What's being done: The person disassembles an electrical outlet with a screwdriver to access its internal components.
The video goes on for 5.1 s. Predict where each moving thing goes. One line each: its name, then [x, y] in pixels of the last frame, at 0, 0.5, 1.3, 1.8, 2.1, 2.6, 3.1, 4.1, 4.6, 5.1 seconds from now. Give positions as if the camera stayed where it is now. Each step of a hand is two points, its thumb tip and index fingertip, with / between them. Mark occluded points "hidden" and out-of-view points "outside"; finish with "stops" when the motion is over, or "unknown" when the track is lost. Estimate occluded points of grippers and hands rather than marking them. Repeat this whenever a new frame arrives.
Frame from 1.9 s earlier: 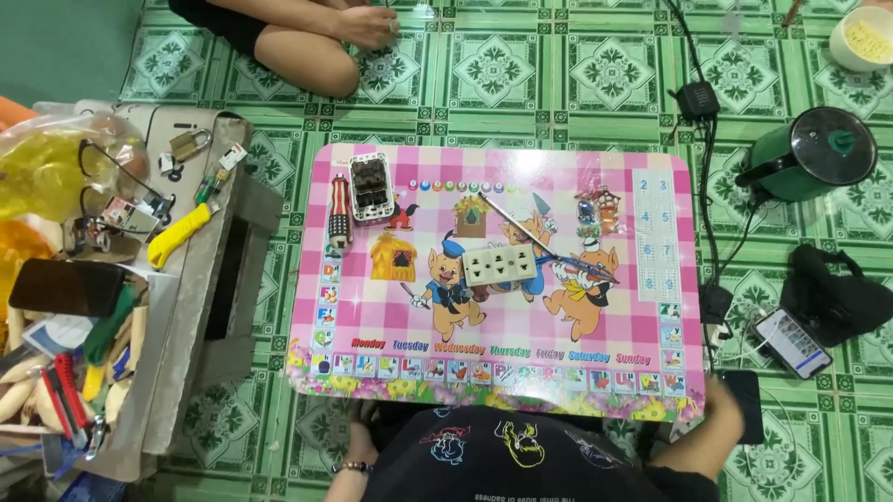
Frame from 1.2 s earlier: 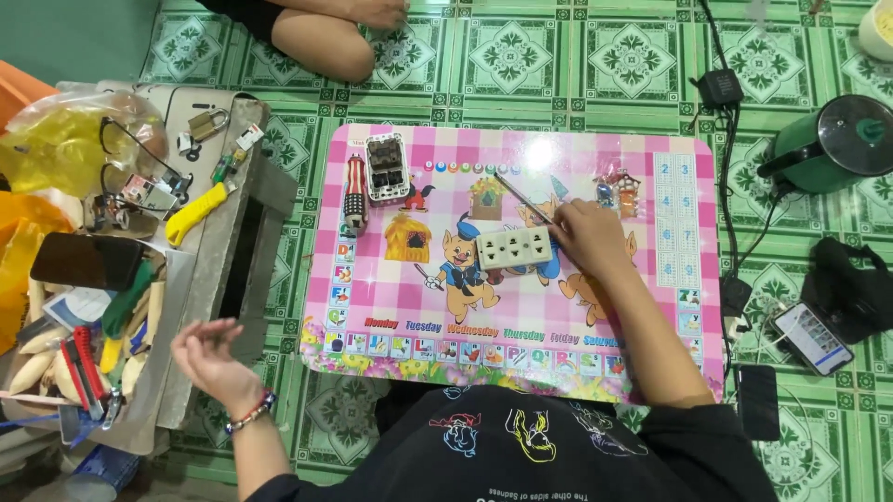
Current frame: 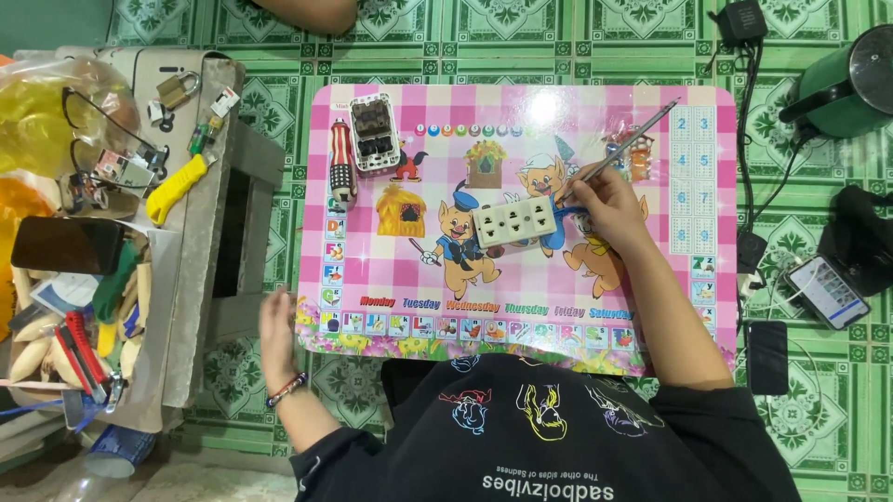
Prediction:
long metal screwdriver shaft: [618, 152] [585, 165] [549, 197] [545, 187] [550, 189] [546, 194] [548, 191] [560, 178] [561, 176] [573, 182]
white three-socket outlet with blue wire: [513, 220] [517, 213] [524, 210] stops
left hand: [284, 296]/[287, 288] [501, 248]/[495, 207] [556, 239]/[538, 176] [542, 189]/[566, 191] [548, 185]/[568, 193] [549, 195]/[559, 198] [547, 187]/[560, 203] [550, 186]/[561, 195] [550, 186]/[559, 191] [546, 177]/[564, 176]
right hand: [578, 183]/[576, 180] [541, 194]/[540, 194] [540, 207]/[531, 200] [535, 215]/[536, 208] [534, 209]/[535, 202] [539, 208]/[534, 209] [541, 208]/[548, 223] [540, 208]/[536, 212] [539, 209]/[534, 205] [544, 207]/[538, 199]

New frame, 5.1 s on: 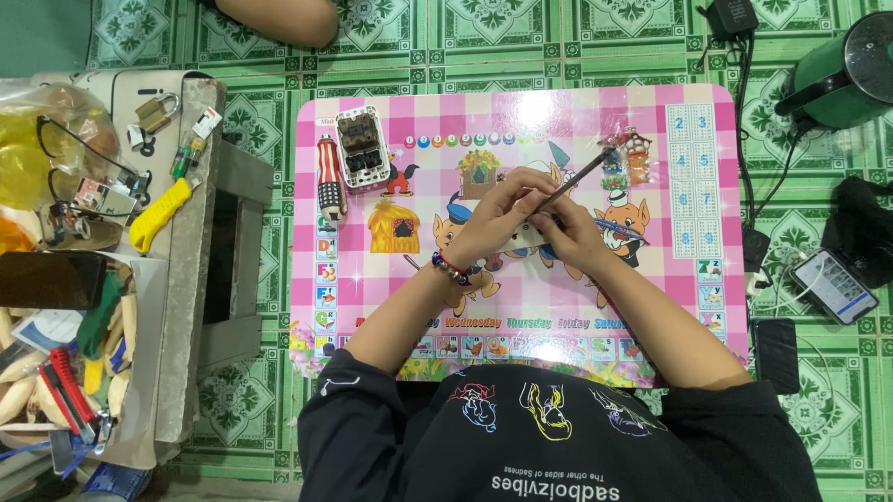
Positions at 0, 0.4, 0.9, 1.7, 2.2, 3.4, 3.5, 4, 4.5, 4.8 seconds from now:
left hand: [537, 192]/[555, 190] [531, 184]/[555, 171] [546, 203]/[560, 201] [540, 200]/[552, 204] [537, 195]/[552, 200] [421, 380]/[427, 388] [421, 381]/[425, 386] [422, 390]/[416, 377] [383, 432]/[399, 421] [489, 168]/[506, 175]
right hand: [537, 219]/[530, 212] [541, 214]/[533, 207] [536, 218]/[536, 213] [531, 213]/[532, 208] [533, 216]/[529, 212] [530, 210]/[521, 213] [530, 210]/[520, 213] [529, 208]/[516, 209] [532, 212]/[515, 201] [532, 215]/[515, 210]

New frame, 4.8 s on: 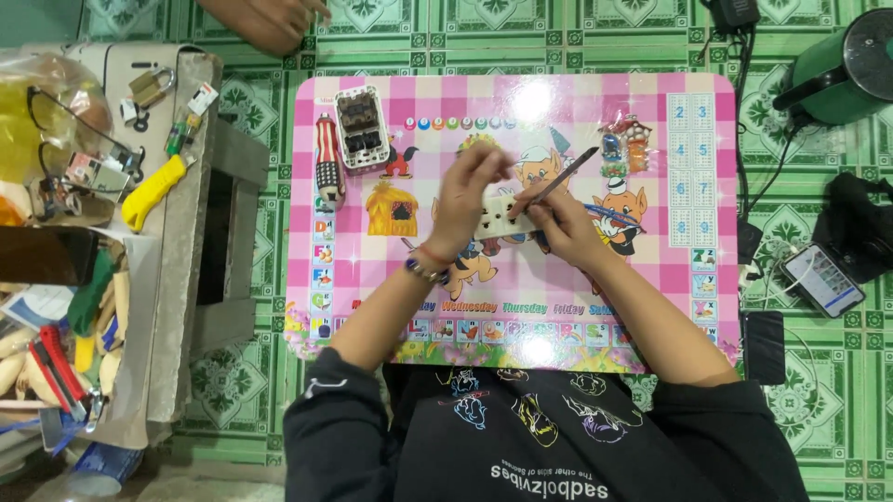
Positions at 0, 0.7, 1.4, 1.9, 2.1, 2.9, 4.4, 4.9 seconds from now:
long metal screwdriver shaft: [555, 183] [552, 174] [563, 172] [625, 143] stops
left hand: [490, 155]/[506, 163] [549, 202]/[553, 194] [536, 185]/[542, 182] [550, 217]/[540, 178] [537, 241]/[522, 192] [539, 238]/[515, 181] [535, 231]/[538, 185] [534, 233]/[540, 187]
right hand: [531, 205]/[514, 199] [527, 210]/[529, 204] [529, 209]/[528, 202] [577, 164]/[574, 157] [582, 159]/[580, 153] stops

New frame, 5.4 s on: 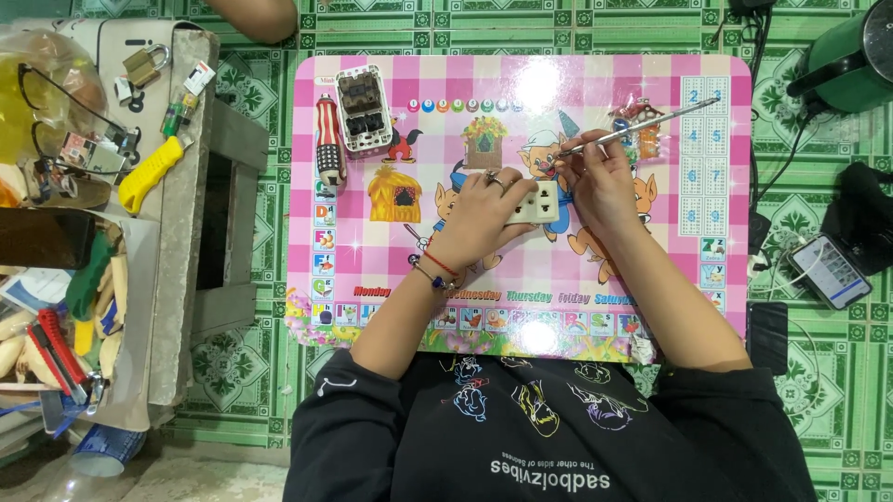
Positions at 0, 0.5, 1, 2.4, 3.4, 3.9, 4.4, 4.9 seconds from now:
long metal screwdriver shaft: [636, 127] [637, 128] [632, 127] [612, 164] [607, 162] [612, 158] [615, 165] [613, 166]
left hand: [531, 229]/[539, 182] [528, 232]/[537, 184] [652, 336]/[652, 334] [544, 220]/[534, 178] stops
right hand: [591, 144]/[588, 136] [591, 145]/[588, 137] [587, 143]/[583, 136] [544, 187]/[540, 183] [551, 189]/[545, 189] stops

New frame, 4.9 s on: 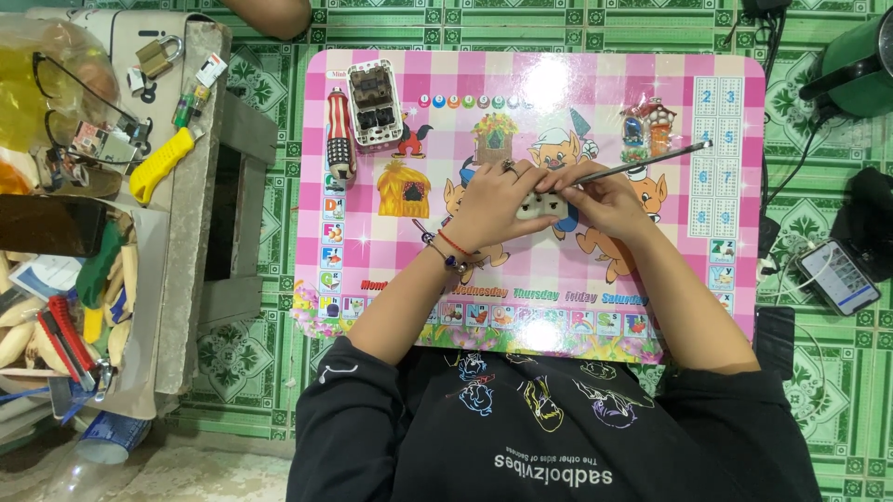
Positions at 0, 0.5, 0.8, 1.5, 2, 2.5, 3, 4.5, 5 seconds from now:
long metal screwdriver shaft: [627, 167] [621, 164] [622, 158] [605, 159] [604, 166] [614, 151] [586, 168] [570, 166] [571, 170]
left hand: [554, 219]/[545, 176] [554, 220]/[546, 177] [556, 220]/[545, 178] [553, 220]/[544, 177] [552, 219]/[544, 176] [552, 219]/[544, 177] [553, 219]/[544, 174] [556, 190]/[566, 186] [561, 195]/[569, 185]
right hand: [561, 189]/[555, 190] [562, 193]/[556, 194] [560, 189]/[555, 190] [554, 186]/[552, 185] [545, 190]/[549, 187] [549, 182]/[553, 181] [540, 188]/[544, 185] [541, 200]/[545, 184] [543, 199]/[542, 187]

